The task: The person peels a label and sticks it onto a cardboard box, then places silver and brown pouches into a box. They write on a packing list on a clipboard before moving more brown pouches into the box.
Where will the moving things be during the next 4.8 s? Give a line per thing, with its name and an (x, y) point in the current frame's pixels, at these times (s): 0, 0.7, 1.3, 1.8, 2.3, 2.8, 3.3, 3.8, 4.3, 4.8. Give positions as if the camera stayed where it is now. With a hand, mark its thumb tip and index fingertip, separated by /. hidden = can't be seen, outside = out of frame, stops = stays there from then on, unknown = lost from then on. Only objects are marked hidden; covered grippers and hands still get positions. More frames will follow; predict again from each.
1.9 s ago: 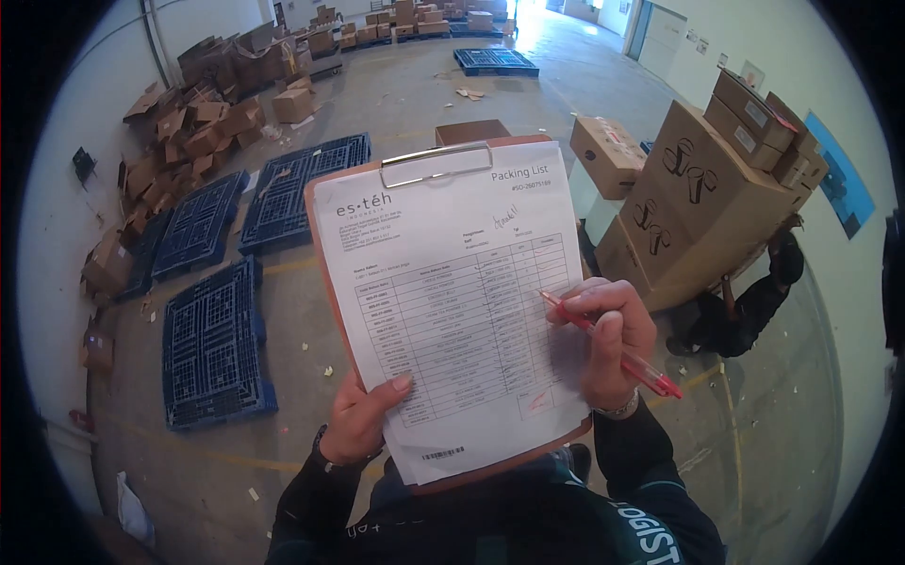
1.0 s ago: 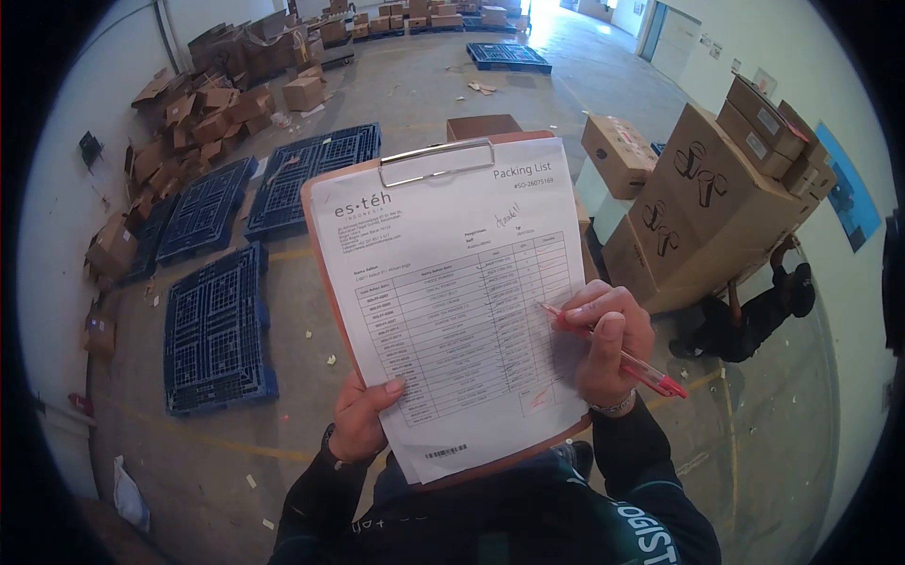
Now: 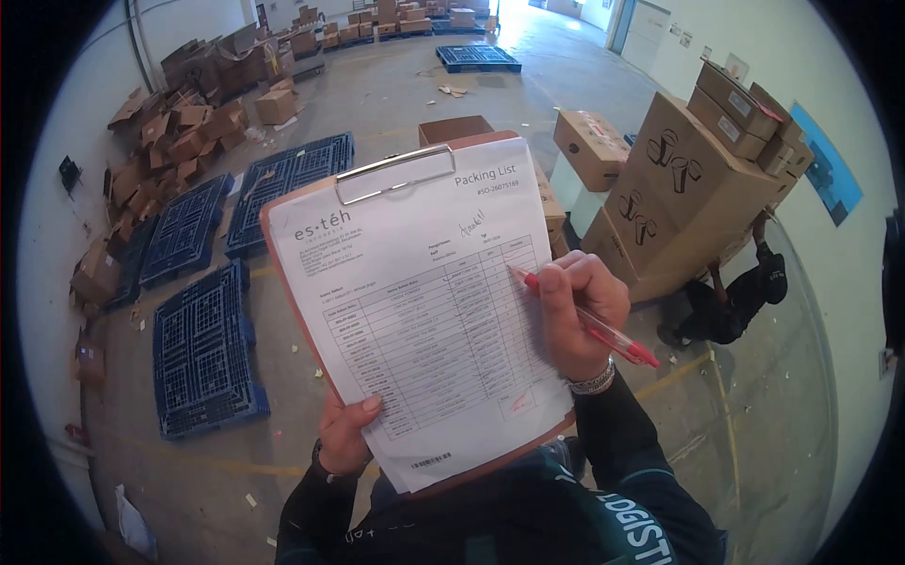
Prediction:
clipboard with packing list: (423, 311) (415, 311) (415, 303) (414, 302) (414, 304) (416, 301) (412, 304) (319, 305) (391, 319) (382, 315)
red pen: (585, 318) (591, 327) (583, 312) (584, 313) (591, 325) (581, 350) (582, 338) (613, 329) (592, 338) (586, 339)
left hand: (371, 404)/(378, 349) (360, 396)/(372, 347) (365, 385)/(379, 336) (367, 388)/(380, 339) (363, 382)/(375, 339) (365, 376)/(373, 333) (360, 377)/(364, 336) (267, 367)/(278, 337) (332, 362)/(351, 338) (339, 370)/(354, 340)
right hand: (549, 268)/(558, 293) (586, 286)/(557, 296) (569, 270)/(550, 286) (569, 271)/(551, 286) (580, 287)/(554, 300) (533, 318)/(549, 331) (546, 297)/(557, 323) (600, 289)/(596, 311) (582, 303)/(573, 316) (581, 308)/(569, 318)

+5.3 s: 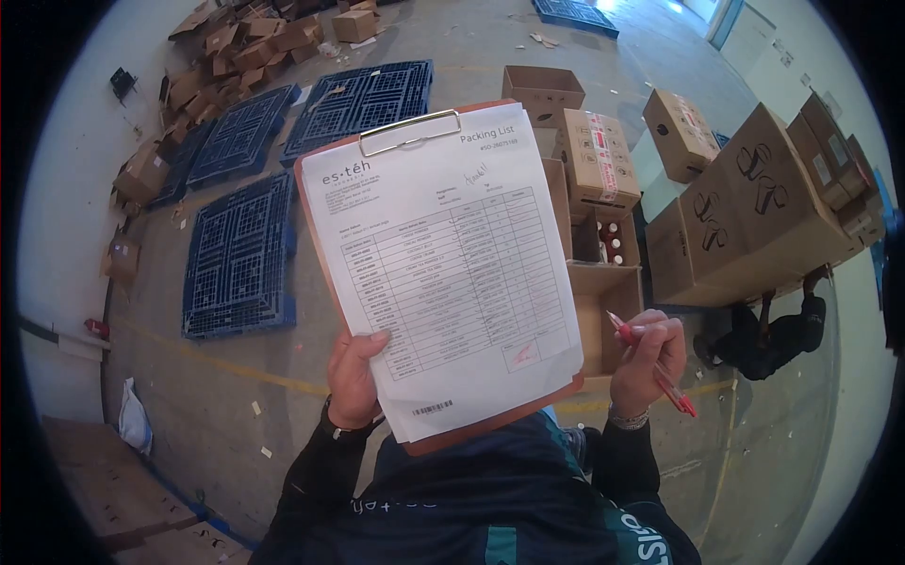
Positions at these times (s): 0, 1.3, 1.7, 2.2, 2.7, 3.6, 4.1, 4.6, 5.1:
clipboard with packing list: (441, 275) (445, 274) (447, 276) (407, 266) (463, 288) hidden hidden hidden (608, 241)
red pen: (651, 364) (619, 338) (627, 336) (561, 327) (436, 324) hidden hidden hidden (595, 285)
left hand: (378, 335)/(395, 294) (378, 357)/(390, 302) (380, 345)/(397, 303) (361, 324)/(365, 295) (432, 312)/(427, 302) unknown
right hand: (656, 327)/(639, 334) (600, 288)/(601, 312) (644, 305)/(611, 304) (515, 320)/(521, 312) (458, 342)/(460, 334) unknown

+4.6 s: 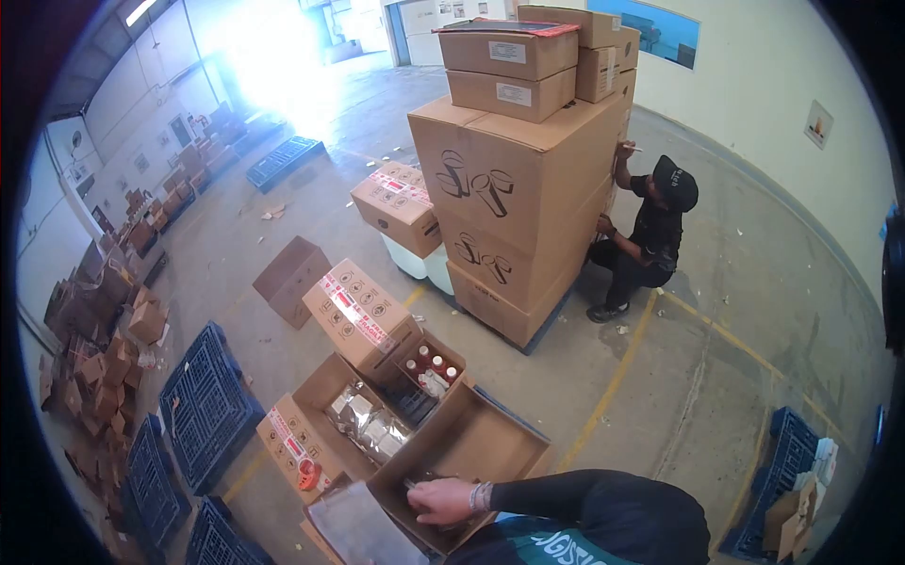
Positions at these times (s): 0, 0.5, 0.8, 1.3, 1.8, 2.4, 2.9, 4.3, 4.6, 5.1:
clipboard with packing list: hidden (358, 486) (360, 483) (375, 491) (389, 499) (377, 507) (376, 506) (408, 517) (416, 523) (445, 551)
red pen: hidden (375, 535) (373, 530) (416, 511) (494, 467) (485, 473) (487, 476) (536, 486) (557, 503) (624, 526)

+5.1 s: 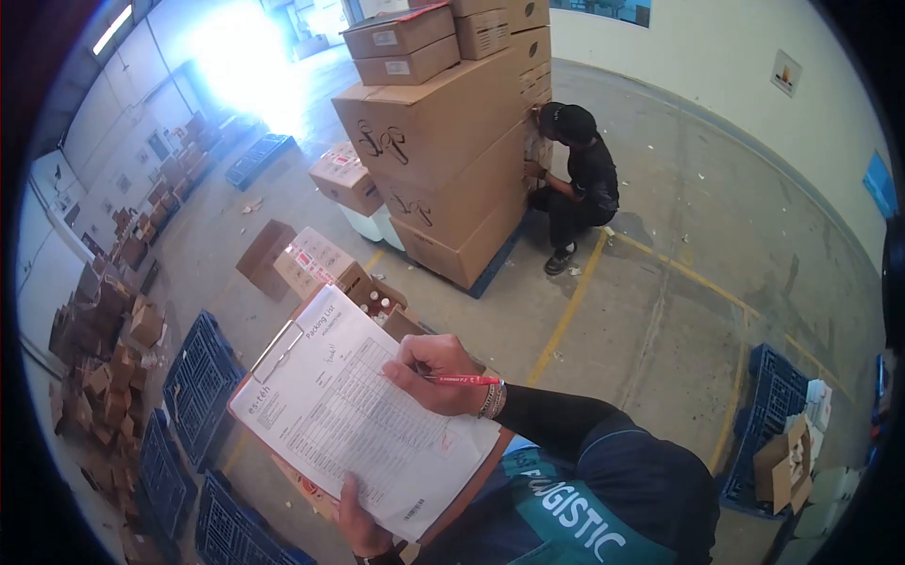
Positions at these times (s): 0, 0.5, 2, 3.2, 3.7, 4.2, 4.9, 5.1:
clipboard with packing list: (365, 414) (366, 420) (367, 434) (369, 430) (369, 431) (370, 431) (370, 454) (362, 469)
red pen: (448, 379) (470, 412) (492, 395) (503, 390) (501, 388) (500, 393) (492, 393) (389, 386)
left hand: (348, 479)/(343, 454) (340, 486)/(342, 455) (362, 495)/(360, 466) (369, 494)/(364, 463) unknown
right hand: (389, 368)/(413, 376) (404, 394)/(428, 399) (422, 383)/(451, 391) (439, 373)/(465, 387) (439, 371)/(465, 386) (432, 380)/(461, 390) (441, 371)/(457, 384) (390, 421)/(403, 419)

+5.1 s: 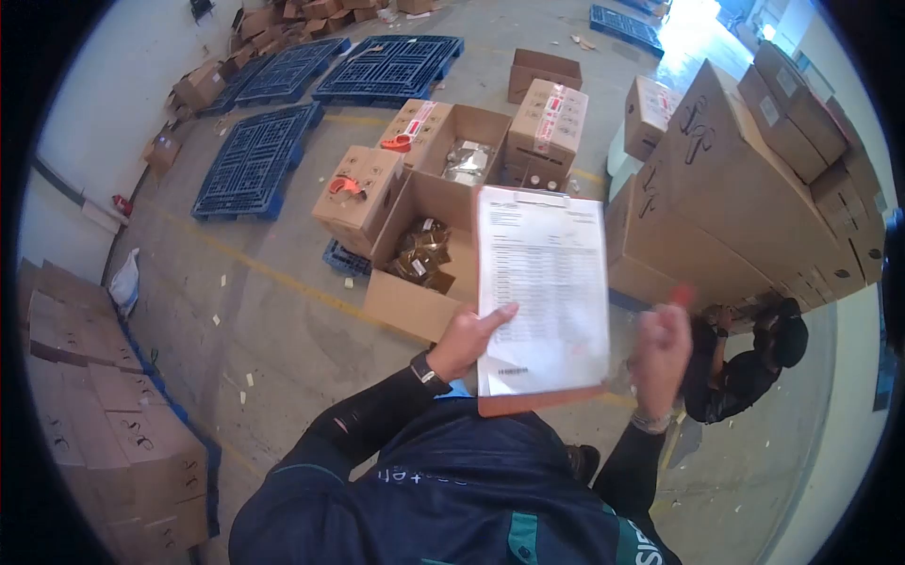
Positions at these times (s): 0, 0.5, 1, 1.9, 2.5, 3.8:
clipboard with packing list: (543, 299) (365, 290) (287, 358) (319, 326) (315, 346) (320, 325)
red pen: (679, 314) (337, 319) (276, 370) (303, 335) (304, 359) (308, 339)
bunch of brown pouches: (421, 267) (421, 267) (421, 256) (428, 164) (413, 130) (413, 130)
bunch of brown pouches: (427, 237) (427, 237) (427, 237) (427, 237) (427, 237) (431, 139)
left hand: (514, 308)/(523, 304) (338, 303)/(342, 298) (276, 358)/(273, 360) (311, 329)/(305, 338) (308, 350)/(308, 358) (314, 329)/(308, 339)
right hand: (643, 323)/(641, 333) (357, 302)/(361, 293) (435, 264)/(444, 266) (443, 177)/(448, 181) (465, 148)/(473, 146) (442, 137)/(448, 139)

